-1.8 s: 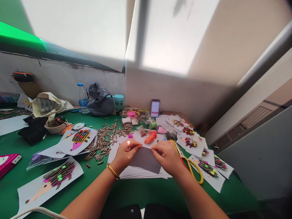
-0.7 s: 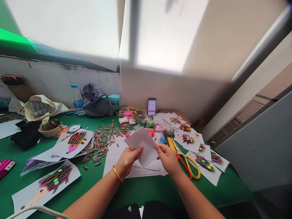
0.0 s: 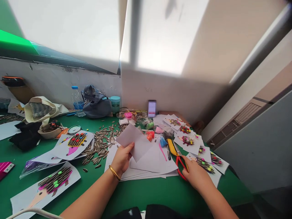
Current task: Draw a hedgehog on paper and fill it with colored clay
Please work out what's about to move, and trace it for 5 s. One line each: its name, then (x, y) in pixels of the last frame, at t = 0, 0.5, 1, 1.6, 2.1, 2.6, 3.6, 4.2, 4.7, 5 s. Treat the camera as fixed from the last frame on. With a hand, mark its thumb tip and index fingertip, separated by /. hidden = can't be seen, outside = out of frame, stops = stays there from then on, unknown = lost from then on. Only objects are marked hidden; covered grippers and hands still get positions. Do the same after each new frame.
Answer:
small white paper sheet: (134, 141) (132, 140) (126, 137) (125, 136) (129, 139) (130, 138) (126, 137) (128, 137) (132, 139) (133, 140)
red and yellow scissors: (181, 162) (186, 159) (161, 172) (158, 174) (155, 169) (155, 167) (153, 167) (156, 168) (157, 164) (156, 164)
left hand: (135, 143)/(133, 138) (133, 141)/(129, 135) (126, 138)/(124, 134) (125, 138)/(124, 134) (128, 138)/(127, 134) (127, 138)/(127, 135) (123, 137)/(122, 133) (124, 136)/(122, 133) (128, 138)/(126, 134) (129, 138)/(128, 135)
right hand: (185, 168)/(182, 156) (189, 164)/(188, 153) (173, 176)/(156, 173) (172, 175)/(153, 178) (167, 165)/(148, 169) (166, 162)/(148, 167) (165, 160)/(147, 168) (167, 161)/(148, 169) (166, 158)/(148, 165) (164, 160)/(147, 165)

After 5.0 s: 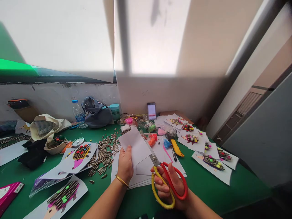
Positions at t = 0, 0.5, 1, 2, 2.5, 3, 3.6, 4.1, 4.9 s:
small white paper sheet: (136, 145) (137, 147) (138, 148) (138, 149) (138, 149) (142, 150) (142, 150) (142, 151) (144, 153)
left hand: (131, 145)/(130, 141) (134, 146)/(133, 143) (136, 146)/(134, 143) (135, 147)/(134, 143) (134, 146)/(134, 143) (139, 148)/(140, 147) (138, 149)/(139, 146) (140, 149)/(140, 147) (140, 150)/(141, 147)
right hand: (168, 163)/(153, 170) (170, 160)/(152, 169) (169, 160)/(153, 168) (169, 163)/(155, 170) (169, 165)/(155, 172) (169, 161)/(155, 167) (168, 160)/(156, 166) (169, 160)/(157, 167) (170, 159)/(163, 170)

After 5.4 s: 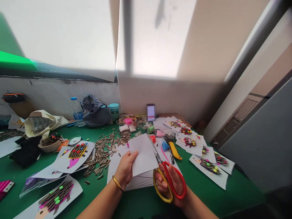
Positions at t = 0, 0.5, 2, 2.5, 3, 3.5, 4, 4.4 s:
small white paper sheet: (143, 154) (144, 155) (142, 154) (143, 154) (145, 154) (148, 170) (149, 161) (150, 161)
red and yellow scissors: (162, 168) (163, 168) (178, 165) (189, 170) (184, 170) (186, 176) stops
left hand: (140, 152)/(141, 150) (140, 152)/(141, 150) (139, 152)/(139, 150) (141, 152)/(141, 149) (142, 152)/(143, 150) (141, 158)/(140, 153) (137, 158)/(135, 148) (135, 158)/(139, 155)
right hand: (169, 164)/(162, 173) (168, 163)/(163, 175) (175, 165)/(173, 156) (190, 174)/(189, 164) (179, 164)/(179, 162) (158, 167)/(155, 166) (173, 155)/(173, 154) (172, 155)/(169, 157)

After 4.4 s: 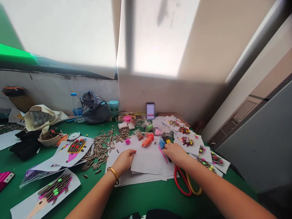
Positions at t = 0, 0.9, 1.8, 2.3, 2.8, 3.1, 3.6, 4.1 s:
small white paper sheet: (146, 158) (147, 159) (146, 160) (144, 160) stops
black pen: (169, 158) (163, 153) (161, 156) (157, 154) (147, 151) (143, 157) (143, 161) (144, 160)
left hand: (133, 155)/(136, 152) (135, 164)/(137, 149) (134, 165)/(139, 149) (132, 164)/(135, 152) (133, 169)/(133, 158) (133, 171)/(134, 157) stops
right hand: (169, 153)/(166, 154) (167, 146)/(168, 149) (163, 147)/(164, 150) (159, 144)/(161, 147) (154, 146)/(153, 147) (140, 157)/(141, 157) (138, 163)/(136, 164) (140, 160)/(138, 161)

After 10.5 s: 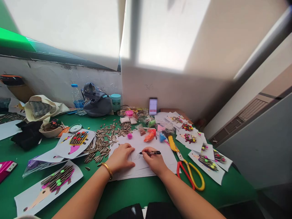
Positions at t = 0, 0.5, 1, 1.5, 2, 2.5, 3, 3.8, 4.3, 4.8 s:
black pen: (150, 153) (149, 153) (151, 152) (152, 152) (150, 154) (150, 153) (155, 150) (153, 156) (152, 156) (160, 152)
right hand: (144, 152)/(142, 153) (144, 152)/(141, 153) (146, 152)/(143, 153) (146, 152)/(144, 154) (144, 153)/(141, 153) (144, 152)/(141, 151) (151, 149)/(149, 150) (147, 156)/(144, 157) (147, 156)/(144, 157) (154, 152)/(152, 154)

